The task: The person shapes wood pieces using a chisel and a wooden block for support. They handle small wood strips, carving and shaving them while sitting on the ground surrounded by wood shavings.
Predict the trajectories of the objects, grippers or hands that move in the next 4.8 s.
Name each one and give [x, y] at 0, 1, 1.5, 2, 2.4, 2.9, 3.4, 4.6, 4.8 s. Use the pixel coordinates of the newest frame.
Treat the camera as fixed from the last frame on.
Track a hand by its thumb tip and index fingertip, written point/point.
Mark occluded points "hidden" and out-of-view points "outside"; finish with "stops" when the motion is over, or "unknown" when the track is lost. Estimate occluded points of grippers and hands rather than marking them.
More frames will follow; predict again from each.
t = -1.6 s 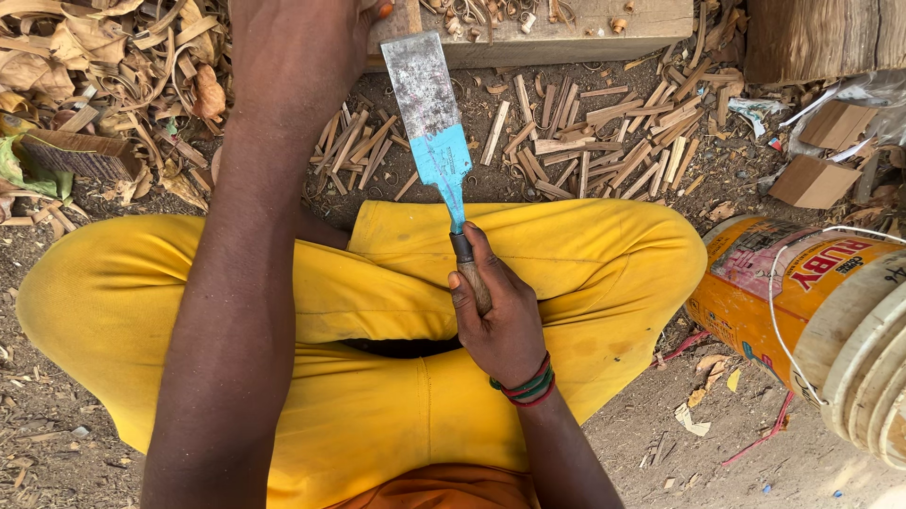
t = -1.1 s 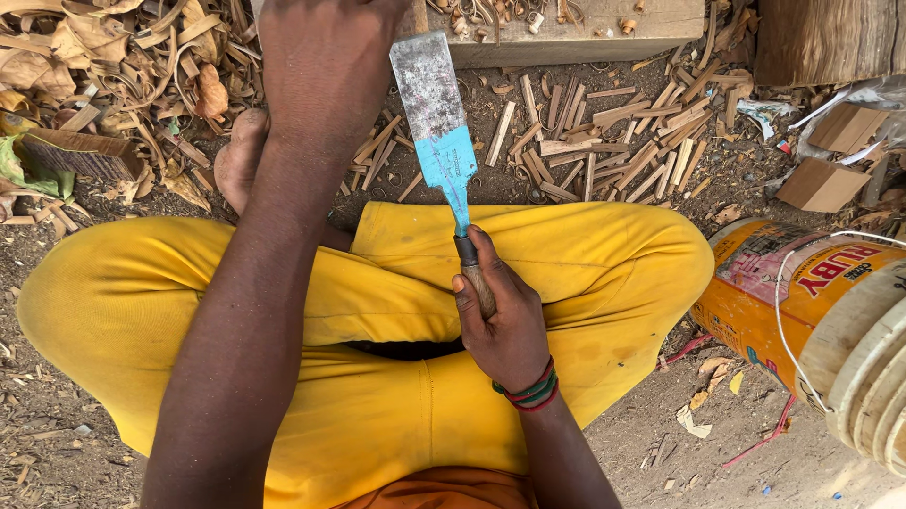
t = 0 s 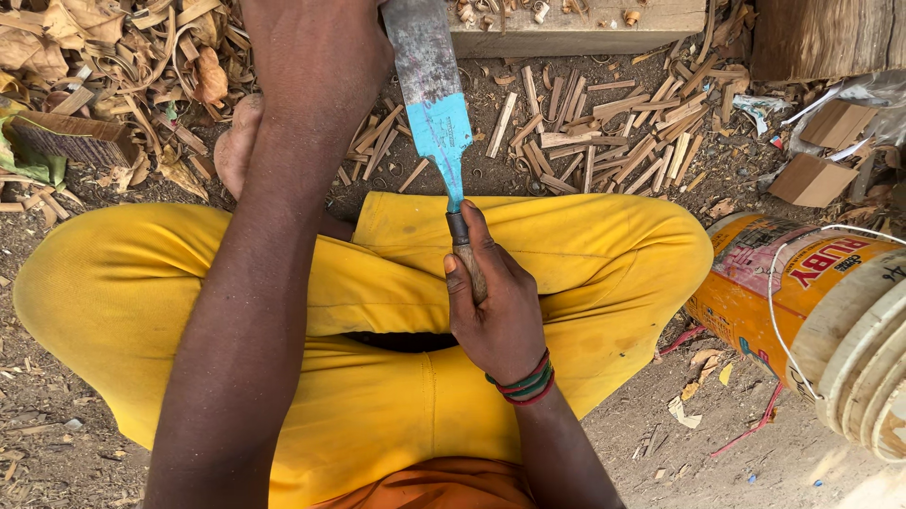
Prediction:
wide chisel with blue neck and wooden handle: [442, 137] [435, 136] [434, 135] [436, 130] [414, 93] [386, 5] [477, 136] [431, 104] [423, 26]
left hand: [353, 19]/[366, 5] [356, 19]/[357, 21] [359, 17]/[360, 15] [381, 42]/[393, 25] [484, 146]/[535, 144] [480, 41]/[532, 49] outside [390, 35]/[397, 9] [428, 85]/[422, 63]
right hand: [451, 261]/[467, 205] [447, 260]/[461, 203] [445, 258]/[460, 202] [444, 254]/[456, 191] [429, 266]/[443, 200] [404, 185]/[420, 112] [472, 255]/[496, 203] [432, 235]/[448, 169] [427, 234]/[445, 167]

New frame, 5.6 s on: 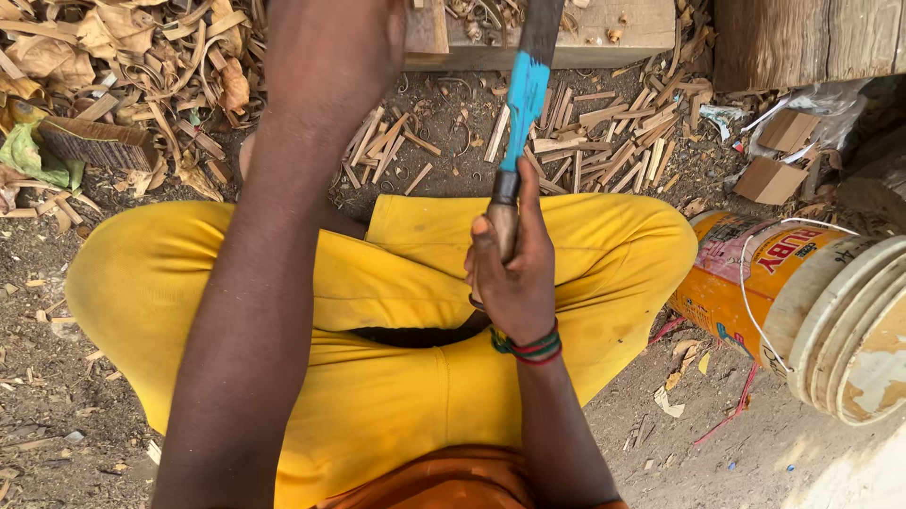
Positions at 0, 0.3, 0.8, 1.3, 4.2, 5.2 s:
wide chisel with blue neck and wooden handle: [524, 109] [492, 133] [476, 131] [470, 132] [497, 132] [459, 132]
right hand: [482, 221]/[519, 163] [475, 250]/[504, 195] [472, 244]/[493, 188] [468, 247]/[488, 190] [487, 231]/[505, 186] [461, 246]/[476, 187]

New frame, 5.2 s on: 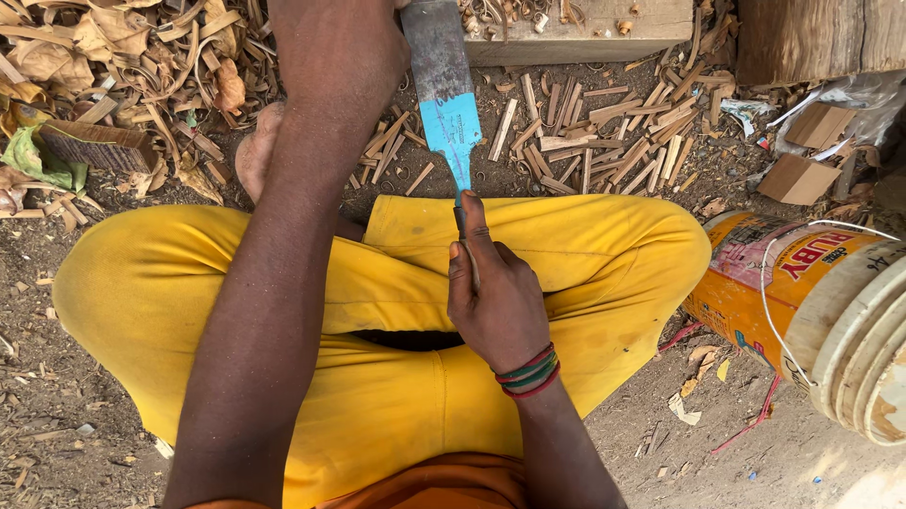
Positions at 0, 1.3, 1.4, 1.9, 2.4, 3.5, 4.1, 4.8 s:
wide chisel with blue neck and wooden handle: [453, 133] [518, 133] [503, 131] [473, 134] [471, 133] [449, 138] [453, 135] [459, 132]
left hand: [378, 17]/[383, 6] [394, 24]/outside [384, 30]/[394, 9] [375, 22]/[377, 12] [388, 16]/[388, 8] [393, 35]/[385, 17] [387, 27]/[382, 24] [375, 12]/[376, 3]
right hand: [457, 251]/[471, 190] [493, 240]/[516, 191] [487, 242]/[509, 192] [465, 253]/[489, 195] [466, 251]/[490, 192] [458, 261]/[471, 202] [465, 251]/[477, 201] [474, 239]/[483, 192]

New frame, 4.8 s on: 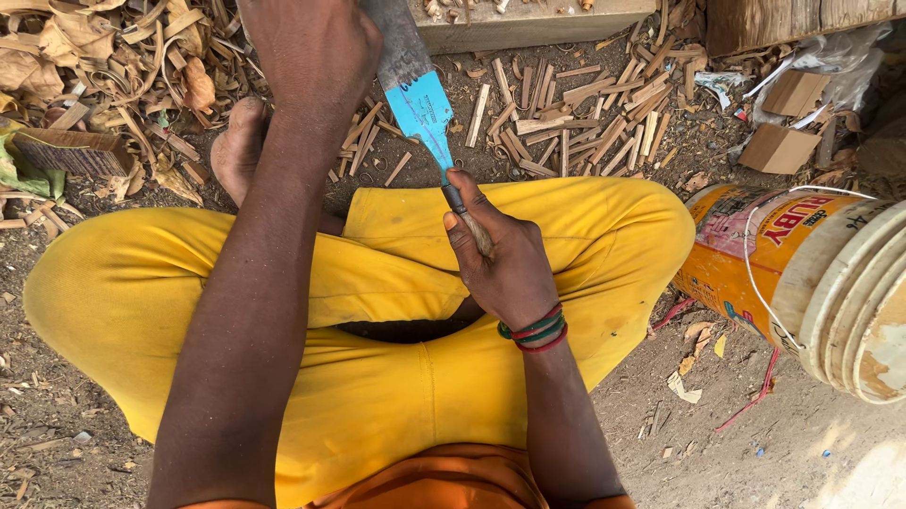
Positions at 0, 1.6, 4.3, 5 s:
wide chisel with blue neck and wooden handle: [423, 113] [411, 110] [417, 106] [406, 32]
left hand: [335, 1]/outside [385, 5]/outside [360, 15]/[358, 9] [383, 28]/[384, 5]
right hand: [447, 219]/[453, 172] [426, 218]/[435, 160] [433, 223]/[438, 163] [387, 163]/[390, 100]

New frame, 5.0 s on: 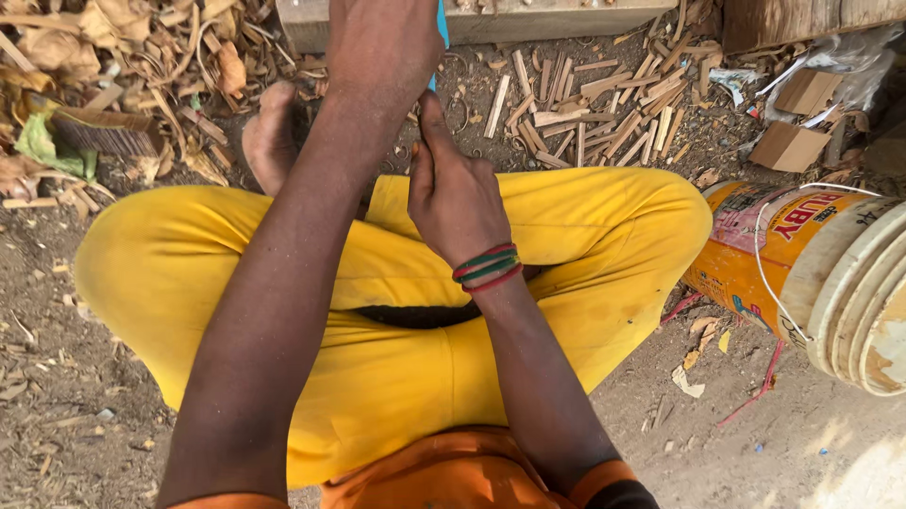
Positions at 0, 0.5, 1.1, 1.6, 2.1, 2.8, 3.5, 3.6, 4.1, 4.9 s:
wide chisel with blue neck and wooden handle: [440, 31] [477, 117] [456, 105] [444, 45] [486, 83] [451, 101] [458, 87] [449, 116] [437, 49] [466, 113]
left hand: [417, 28]/[419, 8] [353, 5]/[346, 0] [421, 63]/[421, 36] [414, 34]/[413, 21] unknown
right hand: [418, 151]/[424, 91] [479, 218]/[496, 166] [450, 209]/[460, 155] [425, 166]/[432, 109] [484, 187]/[499, 140] [464, 207]/[471, 156] [443, 190]/[449, 138] [438, 174]/[444, 122] [444, 152]/[459, 104] [468, 228]/[491, 170]

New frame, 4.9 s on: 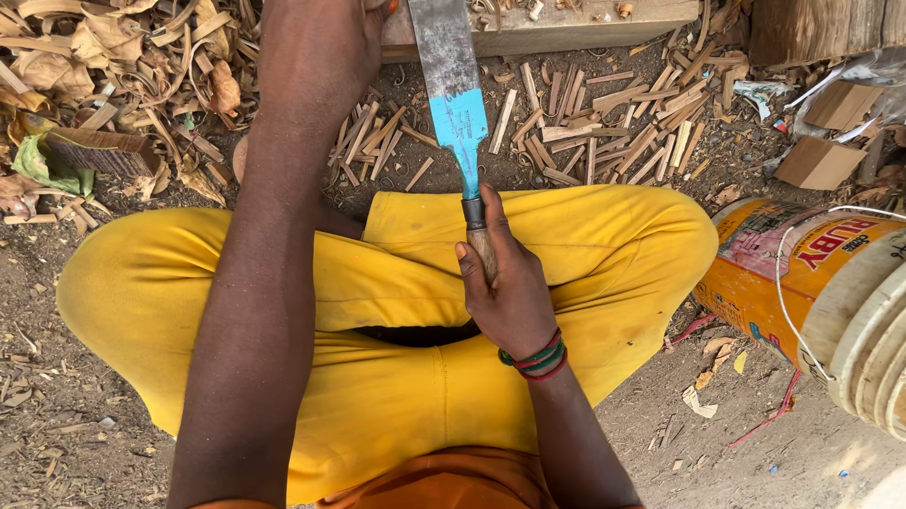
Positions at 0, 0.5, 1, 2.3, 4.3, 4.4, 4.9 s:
wide chisel with blue neck and wooden handle: [460, 124] [462, 124] [448, 120] [441, 119] [481, 109] [466, 120] [446, 117]
left hand: [369, 10]/[362, 1] [368, 5]/[369, 4] [376, 11]/[371, 18] [383, 9]/[376, 20] [361, 9]/[361, 15] [360, 13]/[364, 17] [367, 12]/[368, 21]
right hand: [460, 248]/[486, 186] [466, 245]/[484, 191] [460, 245]/[472, 188] [458, 247]/[467, 185] [477, 228]/[498, 174] [474, 239]/[490, 187] [461, 240]/[472, 183]

